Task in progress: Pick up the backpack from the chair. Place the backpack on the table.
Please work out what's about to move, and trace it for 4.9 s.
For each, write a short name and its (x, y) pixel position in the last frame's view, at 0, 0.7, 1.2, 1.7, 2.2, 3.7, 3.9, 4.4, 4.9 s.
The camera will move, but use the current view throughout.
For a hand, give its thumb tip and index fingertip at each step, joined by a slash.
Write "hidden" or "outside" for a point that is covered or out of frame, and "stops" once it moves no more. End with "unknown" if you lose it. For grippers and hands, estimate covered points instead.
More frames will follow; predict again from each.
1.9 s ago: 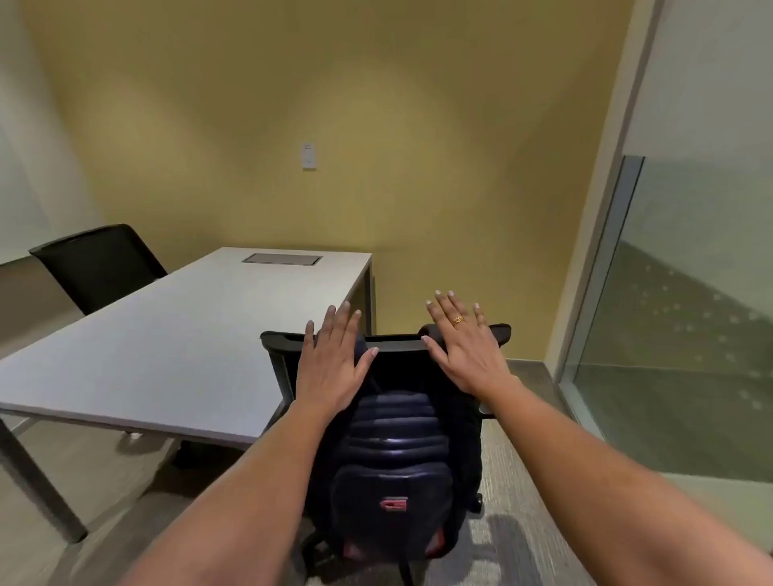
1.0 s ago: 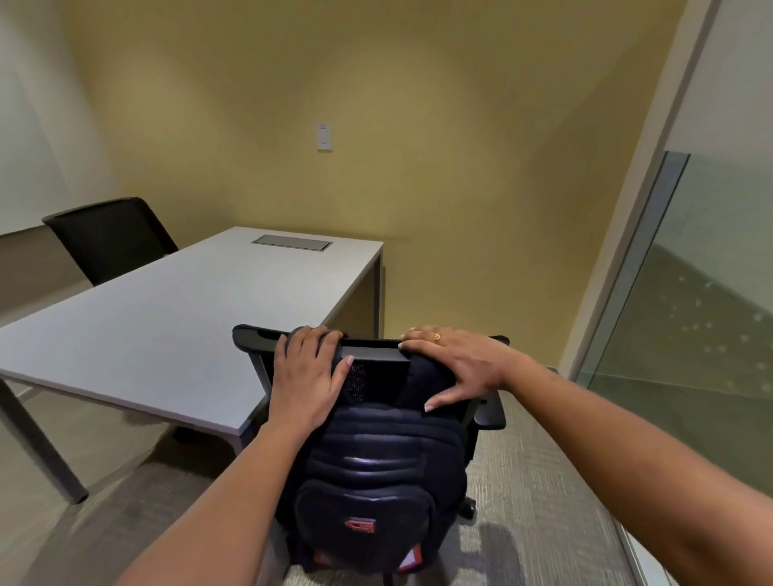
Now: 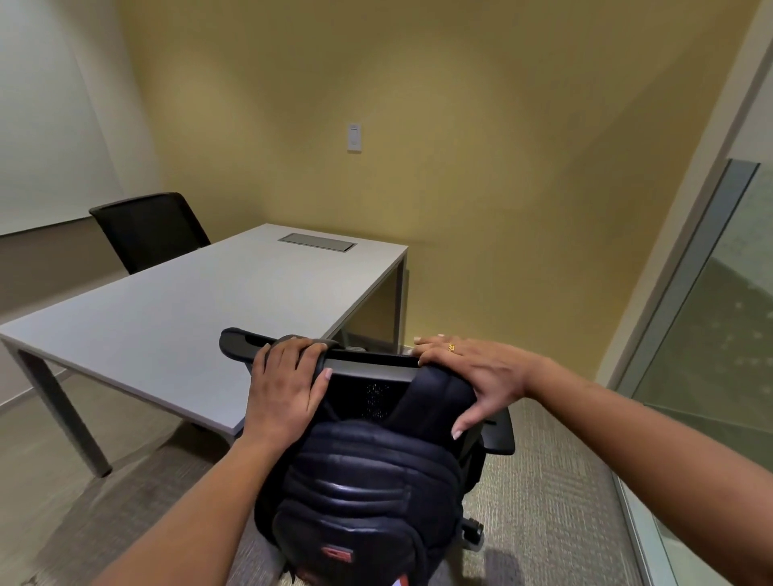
black backpack with red logo: (360, 498) (365, 498) (363, 498) (342, 511) (272, 533) outside outside outside outside
left hand: (324, 368)/(317, 354) (320, 368)/(310, 355) (320, 366)/(310, 349) (277, 413)/(326, 350) (232, 369)/(270, 333) (216, 460)/(263, 324) (304, 511)/(331, 332) (483, 382)/(519, 310) outside
right hand: (448, 433)/(417, 358) (444, 428)/(463, 371) (436, 433)/(471, 381) (424, 445)/(462, 390) (359, 464)/(407, 415) (383, 355)/(435, 239) (483, 309)/(550, 178) (652, 310)/(763, 196) outside

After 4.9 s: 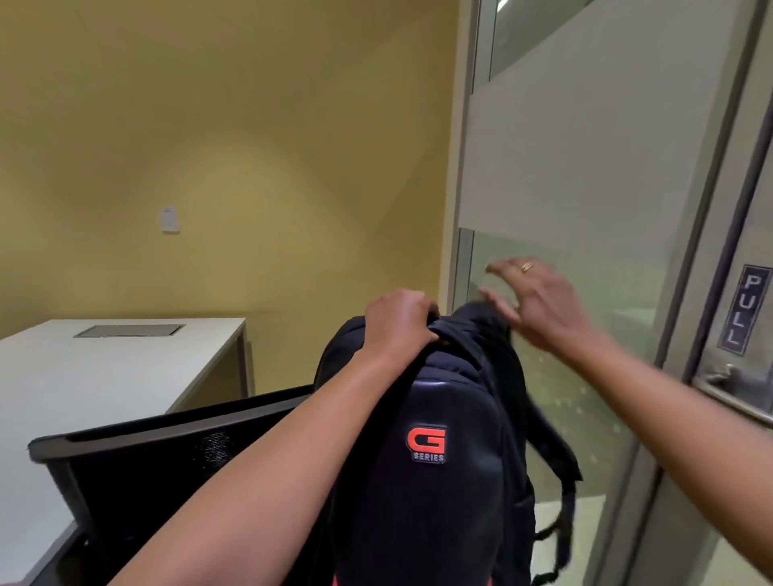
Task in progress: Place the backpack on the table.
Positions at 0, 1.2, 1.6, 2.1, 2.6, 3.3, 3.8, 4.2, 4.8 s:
black backpack with red logo: (425, 477) (453, 359) (427, 319) (396, 301) (346, 287) (261, 265) (212, 261) (200, 269) (201, 268)
left hand: (443, 326)/(437, 308) (439, 287)/(434, 278) (417, 262)/(413, 255) (380, 254)/(374, 249) (326, 249)/(321, 245) (242, 223)/(235, 219) (192, 223)/(183, 219) (178, 241)/(167, 232) (182, 239)/(161, 230)
right hand: (480, 290)/(493, 272) (466, 288)/(462, 276) (440, 263)/(438, 253) (399, 255)/(393, 246) (339, 249)/(336, 242) (250, 224)/(247, 218) (200, 224)/(195, 218) (183, 240)/(178, 231) (189, 253)/(190, 240)

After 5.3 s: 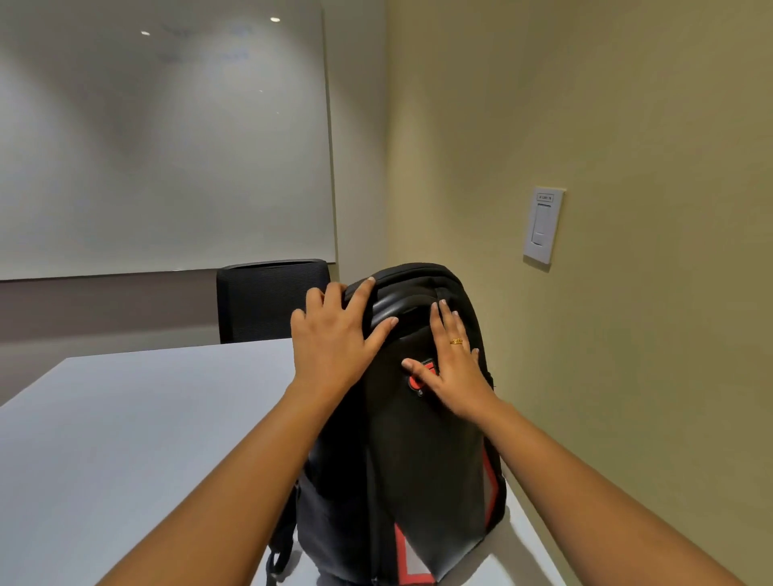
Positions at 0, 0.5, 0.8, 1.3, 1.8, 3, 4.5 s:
black backpack with red logo: (401, 425) (409, 439) (418, 445) (441, 450) (498, 435) (492, 434) (499, 429)
left hand: (390, 316)/(364, 274) (400, 282)/(398, 277) (444, 274)/(459, 277) (459, 278)/(460, 272) (522, 320)/(509, 300) (468, 374)/(431, 378) (445, 312)/(436, 286)
right hand: (402, 359)/(436, 301) (443, 347)/(449, 309) (388, 339)/(463, 300) (436, 361)/(461, 296) (581, 337)/(577, 293) (526, 332)/(525, 302) (505, 361)/(518, 324)

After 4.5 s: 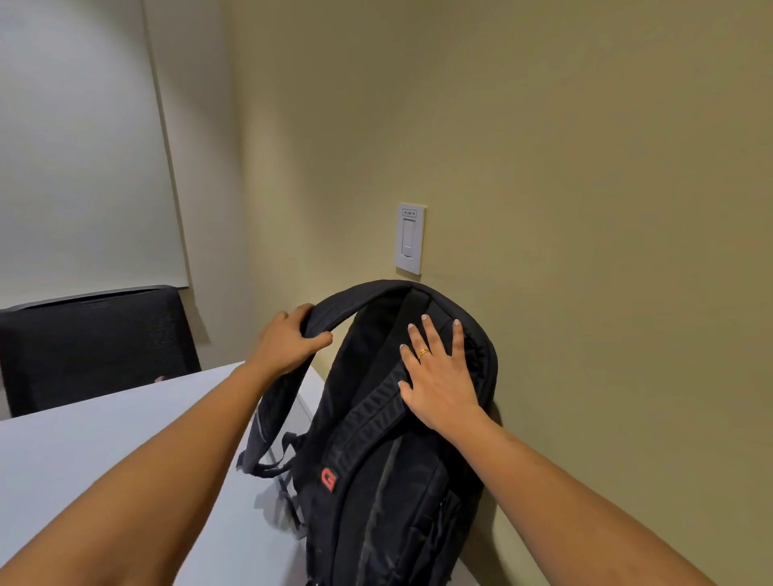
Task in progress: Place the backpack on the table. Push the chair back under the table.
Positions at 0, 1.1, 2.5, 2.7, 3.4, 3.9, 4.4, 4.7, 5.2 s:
black backpack with red logo: (396, 441) (394, 451) (396, 420) stops
left hand: (331, 333)/(317, 305) (359, 469)/(330, 415) unknown
right hand: (396, 374)/(402, 335) (382, 436)/(383, 394) unknown

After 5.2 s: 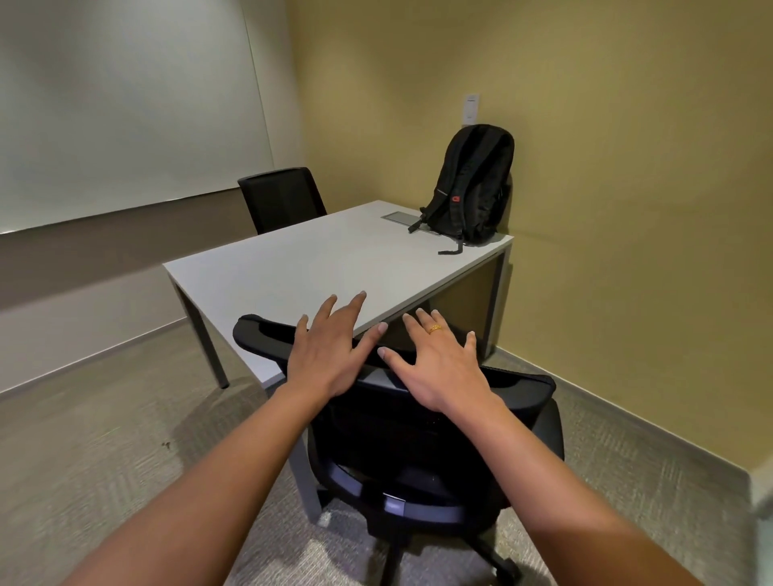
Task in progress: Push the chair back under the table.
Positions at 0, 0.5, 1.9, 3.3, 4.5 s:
black mesh office chair: (405, 441) (425, 435) (439, 341) (443, 302) (443, 299)
left hand: (381, 324)/(361, 288) (457, 313)/(419, 286) (497, 227)/(459, 221) (495, 200)/(459, 198) (492, 201)/(461, 193)
right hand: (382, 343)/(405, 307) (455, 326)/(469, 294) (490, 234)/(485, 217) (494, 198)/(482, 190) (498, 196)/(487, 188)

